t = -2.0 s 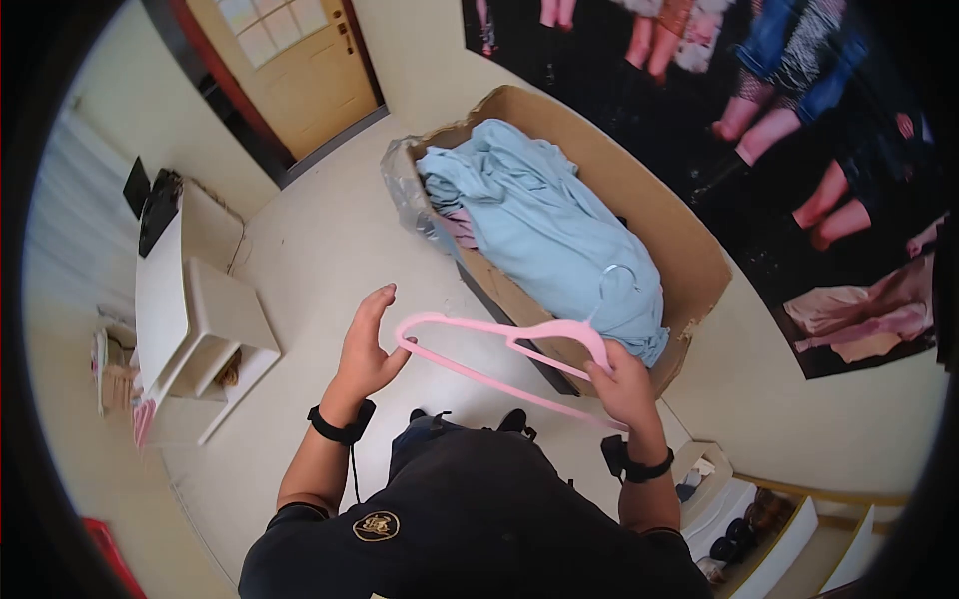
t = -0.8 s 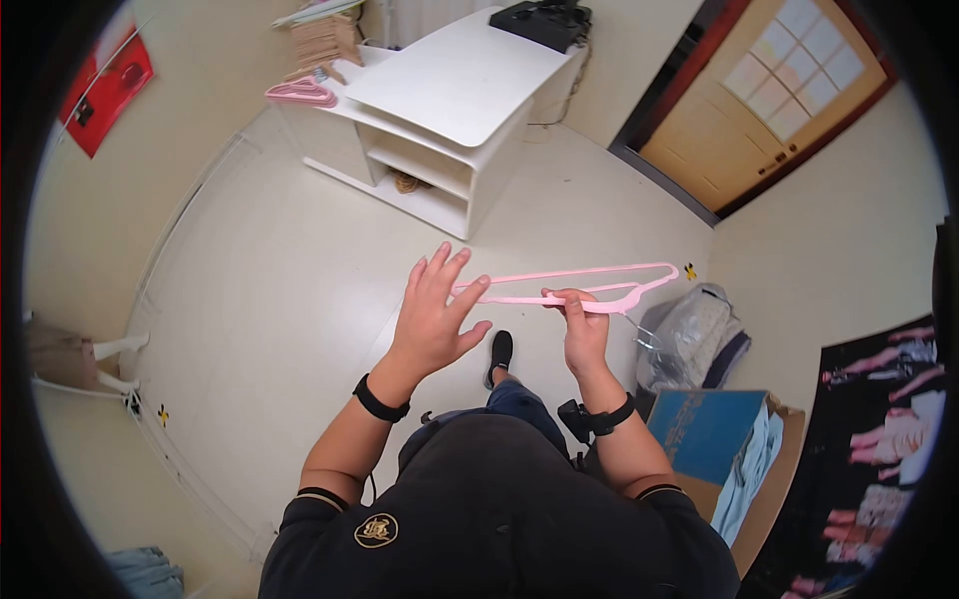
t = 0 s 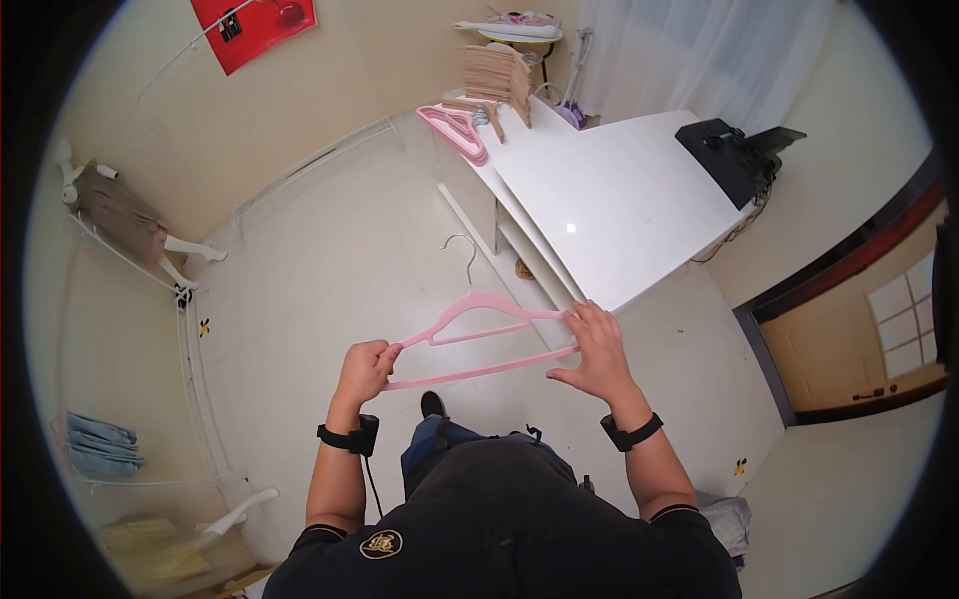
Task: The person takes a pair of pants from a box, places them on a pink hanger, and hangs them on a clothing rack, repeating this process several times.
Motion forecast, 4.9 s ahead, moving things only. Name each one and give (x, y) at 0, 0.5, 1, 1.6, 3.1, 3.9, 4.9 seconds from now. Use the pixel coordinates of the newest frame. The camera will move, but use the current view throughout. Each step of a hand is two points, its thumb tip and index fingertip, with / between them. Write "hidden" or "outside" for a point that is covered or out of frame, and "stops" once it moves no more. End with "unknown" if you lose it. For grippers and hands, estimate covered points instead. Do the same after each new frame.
pink plastic hanger: (479, 338) (358, 218) (360, 167) (414, 110) (454, 104) stops
left hand: (398, 345)/(389, 367) (330, 253)/(324, 264) (339, 221)/(333, 190) (373, 142)/(376, 122) (425, 119)/(442, 108) stops
right hand: (559, 362)/(573, 316) (437, 245)/(433, 207) (421, 202)/(425, 171) (455, 153)/(463, 135) (463, 147)/(485, 140) stops

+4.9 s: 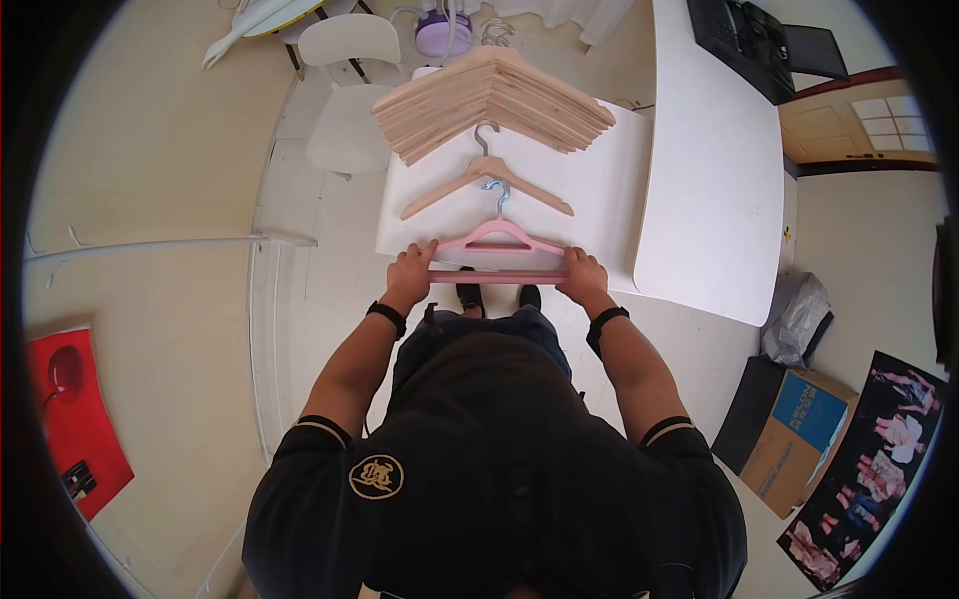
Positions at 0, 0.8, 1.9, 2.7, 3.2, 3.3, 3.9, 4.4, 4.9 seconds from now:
left hand: (419, 274)/(432, 241) (419, 297)/(399, 246) (470, 481)/(462, 471) (523, 497)/(528, 490) (487, 561)/(489, 557) (484, 567)/(486, 564) (510, 559)/(514, 554) outside outside
right hand: (561, 285)/(569, 249) (569, 294)/(577, 246) (484, 364)/(484, 358) (371, 455)/(371, 446) (351, 506)/(349, 498) (356, 529)/(354, 522) (385, 569)/(380, 563) outside outside

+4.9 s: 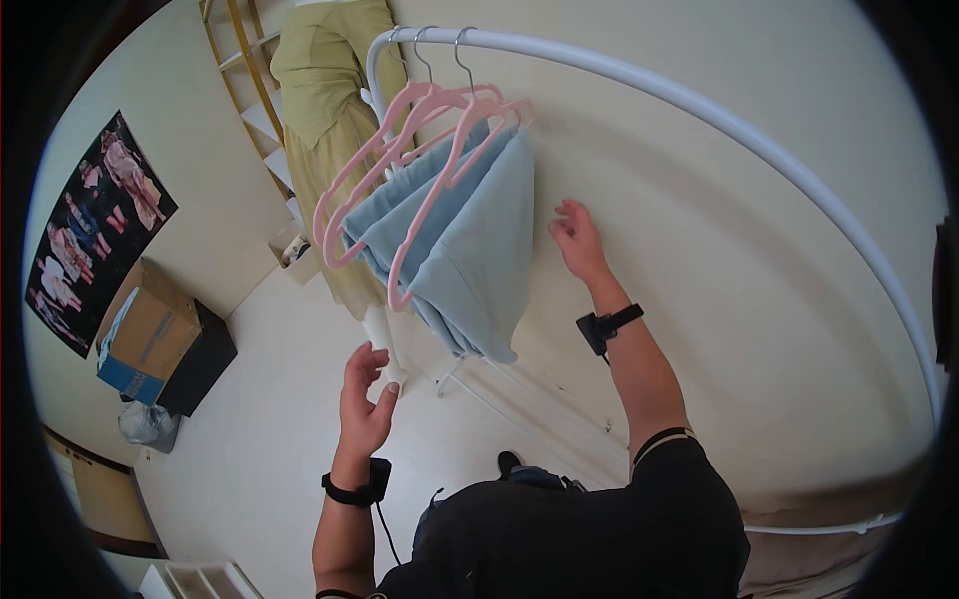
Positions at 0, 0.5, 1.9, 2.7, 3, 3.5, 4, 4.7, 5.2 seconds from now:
pink plastic hanger: (457, 177) (455, 172) (232, 475) (185, 458) (159, 424) (134, 400) (132, 395) (120, 346) (130, 318)
light blue pants: (479, 247) (474, 255) (307, 491) (248, 479) (207, 453) (192, 430) (162, 418) (141, 373) (136, 341)
left hand: (391, 383)/(370, 344) (386, 306)/(397, 296) (222, 536)/(227, 530) (215, 511)/(209, 517) (183, 487)/(186, 478) (195, 456)/(196, 453) (156, 459)/(158, 455) (125, 403)/(127, 402) (120, 344)/(121, 342)
right hand: (550, 225)/(563, 202) (529, 125)/(535, 107) (291, 410)/(295, 406) (197, 438)/(204, 430) (171, 400)/(179, 394) (143, 368)/(145, 363) (130, 356)/(130, 348) (125, 315)/(127, 316) (137, 294)/(141, 295)

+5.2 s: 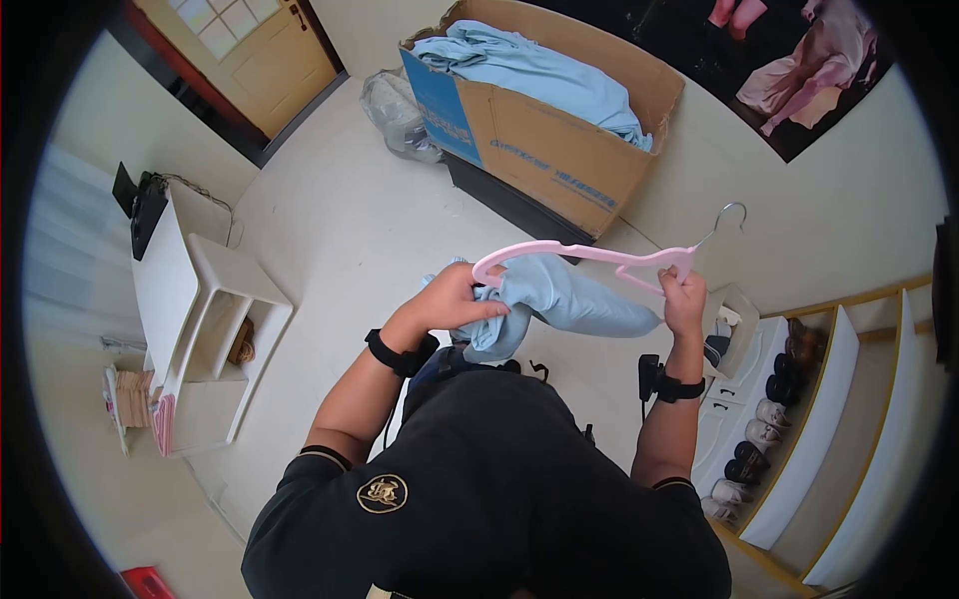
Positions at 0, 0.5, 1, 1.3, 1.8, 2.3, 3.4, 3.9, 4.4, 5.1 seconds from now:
pink plastic hanger: (592, 261) (596, 254) (524, 156) (499, 122) (513, 120) (676, 142) (673, 153) (633, 118) (582, 56) (291, 205)
light blue pants: (539, 302) (563, 285) (531, 140) (523, 84) (533, 13) (562, 29) (602, 88) (533, 68) stops
left hand: (505, 315)/(513, 290) (512, 220)/(520, 218) (474, 61)/(479, 53) outside outside outside (600, 20)/(599, 14) (587, 75)/(598, 65) (521, 160)/(506, 117) (287, 278)/(259, 253)
right hand: (662, 270)/(662, 285) (667, 255)/(670, 267) (589, 140)/(598, 145) (560, 118)/(569, 121) (566, 124)/(577, 129) (723, 170)/(726, 180) (719, 158)/(714, 175) (671, 156)/(676, 173) (534, 106)/(535, 87) (278, 230)/(279, 234)

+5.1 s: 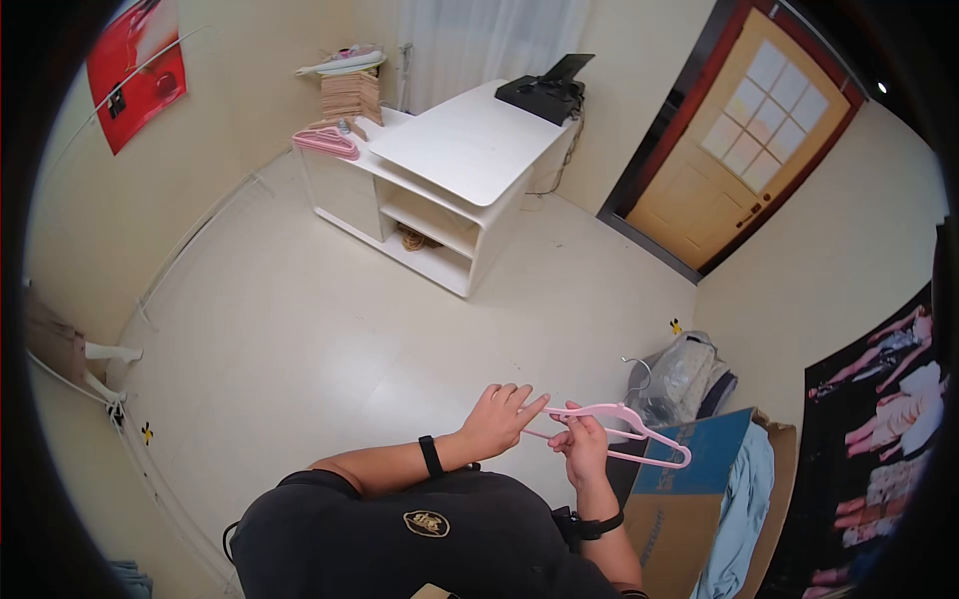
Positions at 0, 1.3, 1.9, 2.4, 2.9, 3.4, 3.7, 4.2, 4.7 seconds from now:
pink plastic hanger: (602, 430) (390, 258) (344, 232) (303, 197) (298, 176) (311, 141) (321, 134) (326, 139) (327, 143)
left hand: (517, 426)/(545, 395) (345, 279)/(344, 245) (321, 197)/(308, 190) (283, 177)/(265, 172) (270, 195)/(261, 176) (277, 147)/(277, 137) (289, 134)/(293, 124) (296, 135)/(304, 128) (298, 138)/(306, 133)
right hand: (573, 416)/(566, 407) (444, 258)/(434, 229) (394, 213)/(377, 195) (345, 178)/(334, 164) (327, 163)/(327, 149) (341, 138)/(342, 125) (343, 136)/(351, 124) (336, 143)/(348, 135) (339, 146)/(350, 138)

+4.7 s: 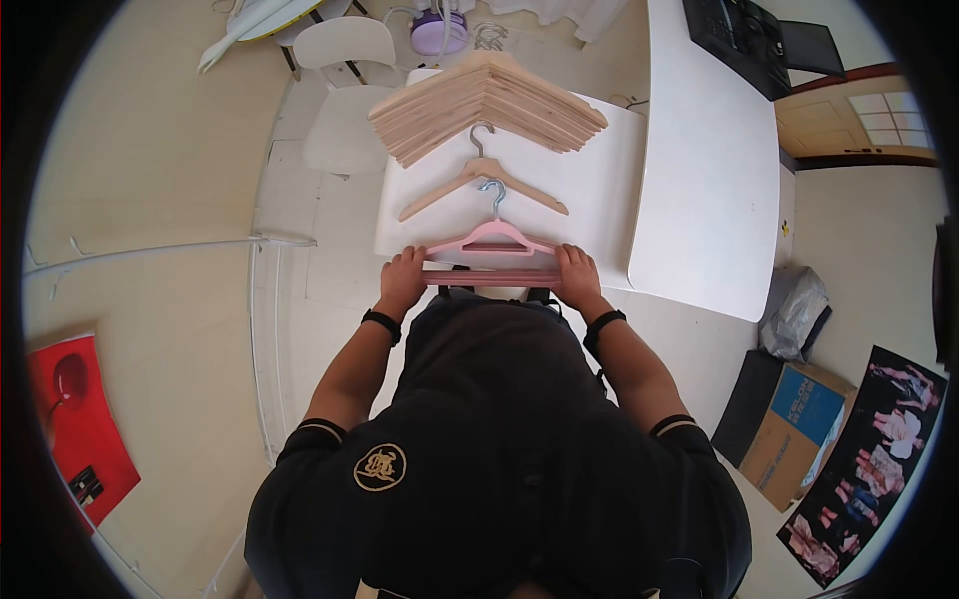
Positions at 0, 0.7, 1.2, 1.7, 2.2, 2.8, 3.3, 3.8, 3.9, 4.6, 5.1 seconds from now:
left hand: (419, 277)/(419, 251) (417, 275)/(420, 250) (418, 278)/(420, 248) (432, 289)/(415, 241) (418, 358)/(405, 350) (476, 436)/(470, 435) (491, 496)/(494, 491) (519, 500)/(523, 493) (534, 485)/(541, 477) (491, 566)/(496, 560) (502, 530)/(505, 521)
right hand: (553, 280)/(558, 247) (554, 279)/(556, 244) (555, 279)/(556, 242) (574, 284)/(570, 245) (589, 260)/(590, 249) (562, 227)/(562, 225) (396, 418)/(401, 408) (389, 433)/(394, 427) (382, 446)/(384, 438) (374, 542)/(373, 535) (398, 550)/(393, 542)

